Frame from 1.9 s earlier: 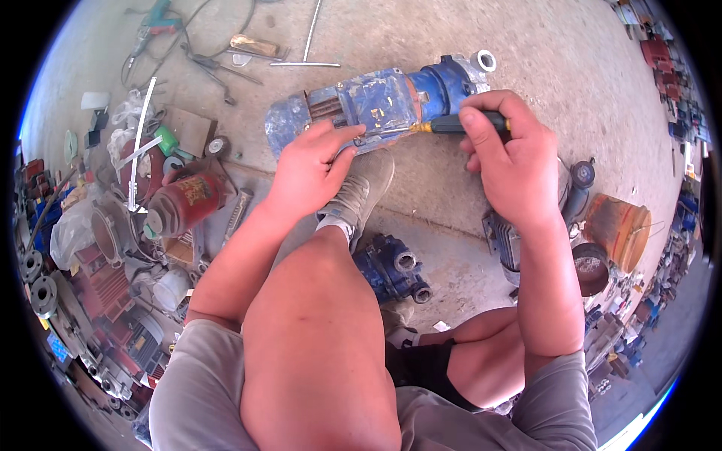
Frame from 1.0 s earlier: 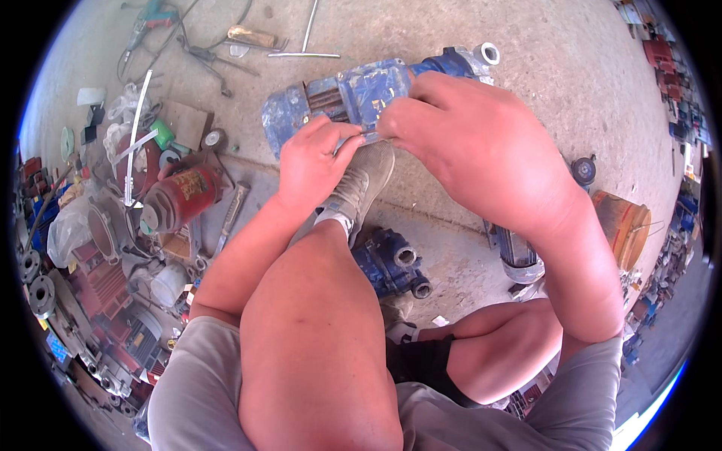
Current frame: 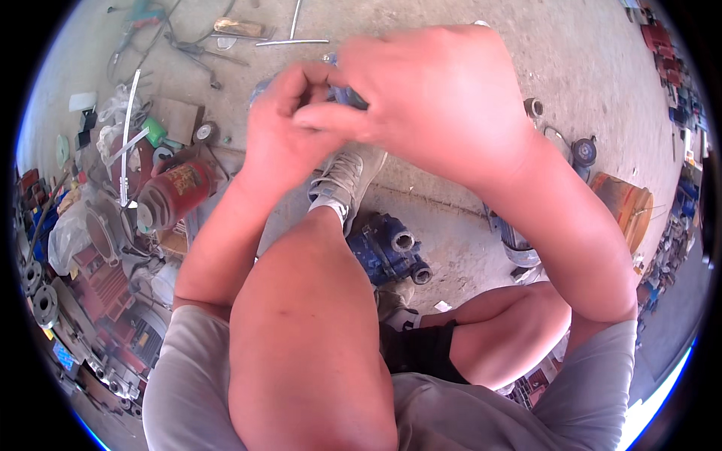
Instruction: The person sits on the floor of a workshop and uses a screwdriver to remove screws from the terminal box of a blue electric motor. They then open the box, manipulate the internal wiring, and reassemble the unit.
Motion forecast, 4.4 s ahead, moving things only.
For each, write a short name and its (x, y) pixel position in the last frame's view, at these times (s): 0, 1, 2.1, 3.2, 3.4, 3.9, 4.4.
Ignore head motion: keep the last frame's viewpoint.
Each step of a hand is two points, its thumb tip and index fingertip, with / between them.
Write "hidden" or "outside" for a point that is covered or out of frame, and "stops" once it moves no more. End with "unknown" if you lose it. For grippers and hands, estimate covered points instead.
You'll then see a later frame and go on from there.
screwdriver with dark green and yellow handle: (349, 97) (350, 97) (361, 91) (365, 102) (366, 81) (380, 86) (429, 69)
left hand: (352, 113)/(338, 85) (365, 123)/(348, 85) (364, 117)/(349, 86) (343, 116)/(333, 97) (290, 74)/(287, 61) (286, 90)/(303, 79) (301, 99)/(314, 86)
right hand: (342, 103)/(374, 83) (357, 112)/(359, 85) (360, 131)/(376, 84) (368, 121)/(354, 86) (357, 113)/(354, 73) (364, 110)/(375, 68) (455, 62)/(463, 32)

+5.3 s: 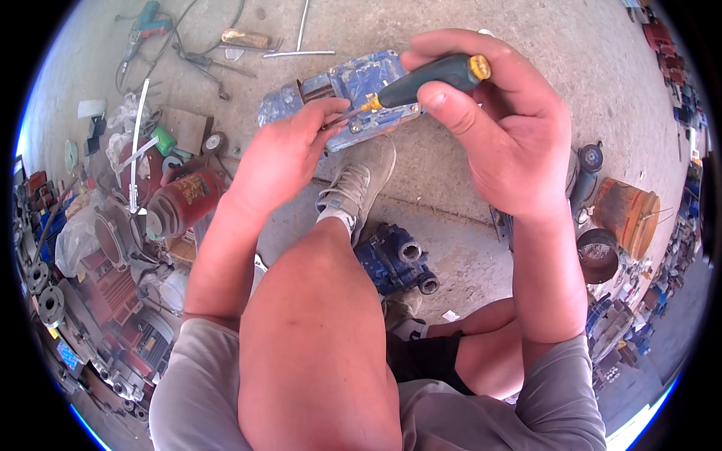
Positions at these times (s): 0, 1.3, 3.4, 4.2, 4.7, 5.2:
screwdriver with dark green and yellow handle: (406, 90) outside hidden hidden hidden (421, 16)
left hand: (334, 129)/(336, 106) (383, 47)/(398, 37) (386, 50)/(385, 45) (405, 50)/(400, 45) (399, 60)/(397, 58) (405, 64)/(392, 37)
right hand: (430, 97)/(427, 47) (433, 15)/outside (419, 46)/(417, 44) (439, 32)/(450, 38) (450, 48)/(450, 41) (425, 16)/(448, 7)

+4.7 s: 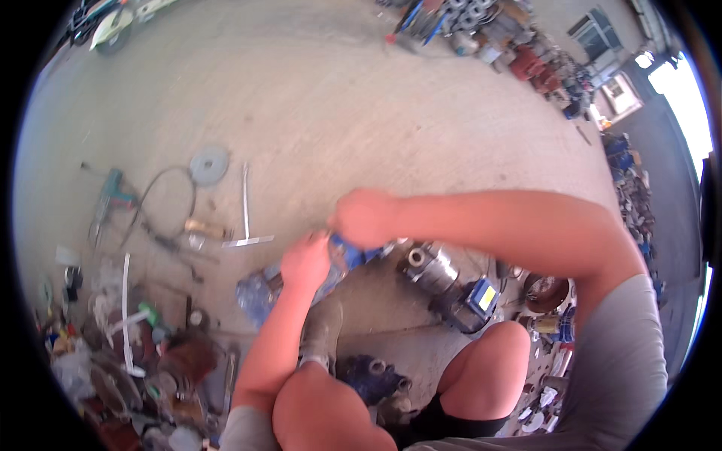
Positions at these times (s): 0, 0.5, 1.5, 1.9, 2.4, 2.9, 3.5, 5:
screwdriver with dark green and yellow handle: hidden (330, 227) (331, 231) (323, 234) hidden hidden hidden (325, 298)
left hand: (324, 242)/(322, 240) (328, 244)/(315, 227) (334, 245)/(323, 236) (332, 245)/(322, 235) (330, 242)/(325, 239) (326, 244)/(325, 239) (327, 242)/(326, 241) (315, 306)/(316, 303)
right hand: (351, 236)/(350, 230) (332, 229)/(343, 213) (338, 235)/(339, 220) (336, 233)/(343, 219) (341, 240)/(348, 228) (347, 235)/(351, 230) (345, 234)/(356, 228) (347, 301)/(356, 298)

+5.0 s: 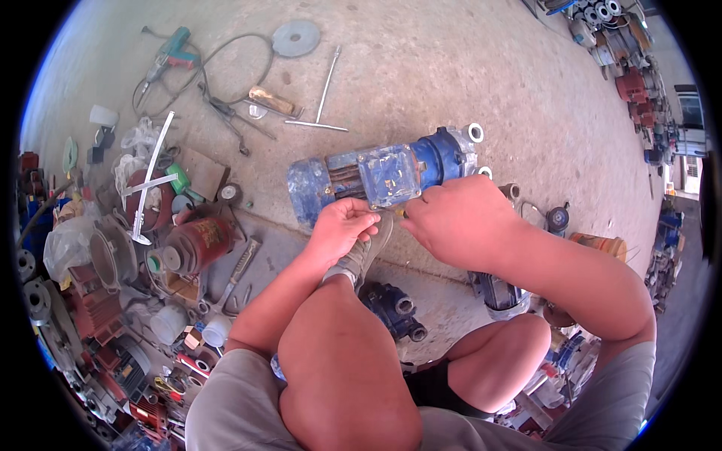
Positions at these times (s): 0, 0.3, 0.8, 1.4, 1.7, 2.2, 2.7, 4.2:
left hand: (372, 216)/(372, 212) (370, 217)/(371, 213) (361, 210)/(360, 198) (368, 206)/(362, 186) (378, 204)/(373, 184) (376, 197)/(371, 178) (380, 192)/(375, 175) (363, 213)/(360, 193)
right hand: (426, 224)/(435, 224) (411, 228)/(432, 225) (391, 228)/(388, 224) (379, 224)/(373, 218) (374, 241)/(370, 229) (368, 239)/(362, 228) (354, 240)/(351, 222) (349, 192)/(354, 218)

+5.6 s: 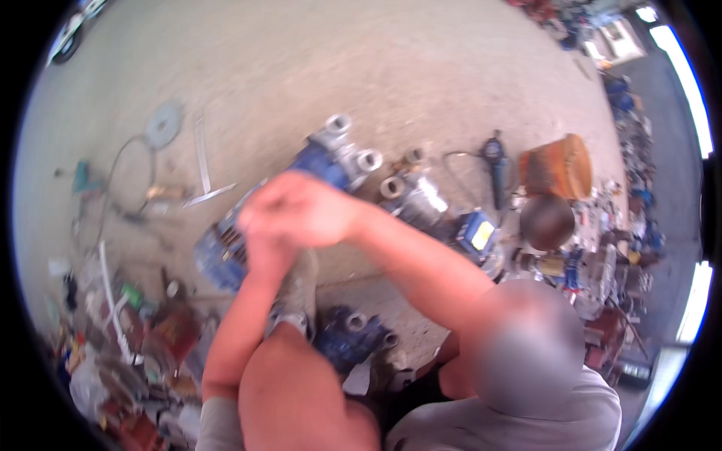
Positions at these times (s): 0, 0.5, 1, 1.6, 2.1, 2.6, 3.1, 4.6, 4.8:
left hand: (276, 221)/(275, 204) (288, 218)/(273, 195) (292, 224)/(283, 200) (282, 222)/(275, 202) (282, 220)/(276, 202) (287, 214)/(280, 195) (256, 215)/(255, 197) (289, 215)/(288, 198) (282, 206)/(279, 181)
right hand: (245, 225)/(266, 237) (232, 227)/(252, 236) (263, 201)/(274, 227) (242, 221)/(254, 227) (235, 213)/(232, 207) (265, 185)/(258, 171) (246, 200)/(248, 200) (247, 161)/(264, 208) (256, 171)/(258, 202)

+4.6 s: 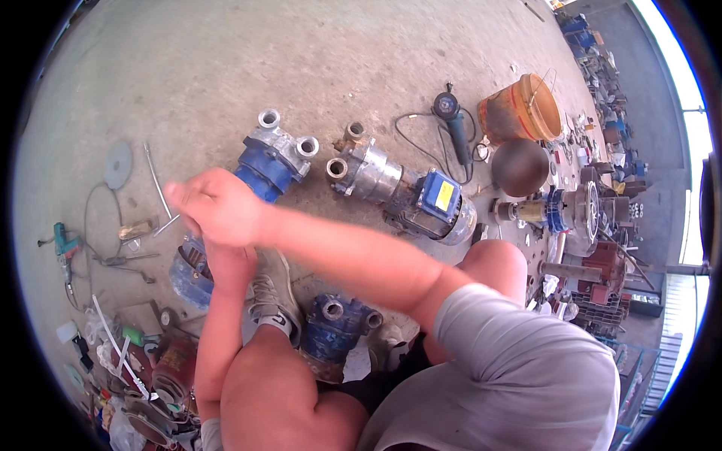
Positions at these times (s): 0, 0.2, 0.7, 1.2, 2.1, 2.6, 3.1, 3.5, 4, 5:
screwdriver with dark green and yellow handle: hidden hidden hidden hidden hidden (166, 226) (157, 219) (150, 235) (145, 260) hidden
left hand: (238, 222)/(233, 206) (225, 216)/(217, 193) (245, 222)/(237, 209) (252, 225)/(249, 214) (255, 225)/(248, 211) (198, 245)/(179, 235) (199, 242)/(187, 229) (199, 241)/(189, 228) (194, 232)/(190, 229) (189, 234)/(175, 228)
right hand: (172, 188)/(200, 226) (180, 195)/(194, 222) (193, 208)/(211, 228) (187, 204)/(231, 231) (207, 180)/(221, 220) (144, 160)/(162, 208) (130, 183)/(158, 217) (120, 204)/(151, 232) (109, 222)/(143, 236) (174, 236)/(171, 233)

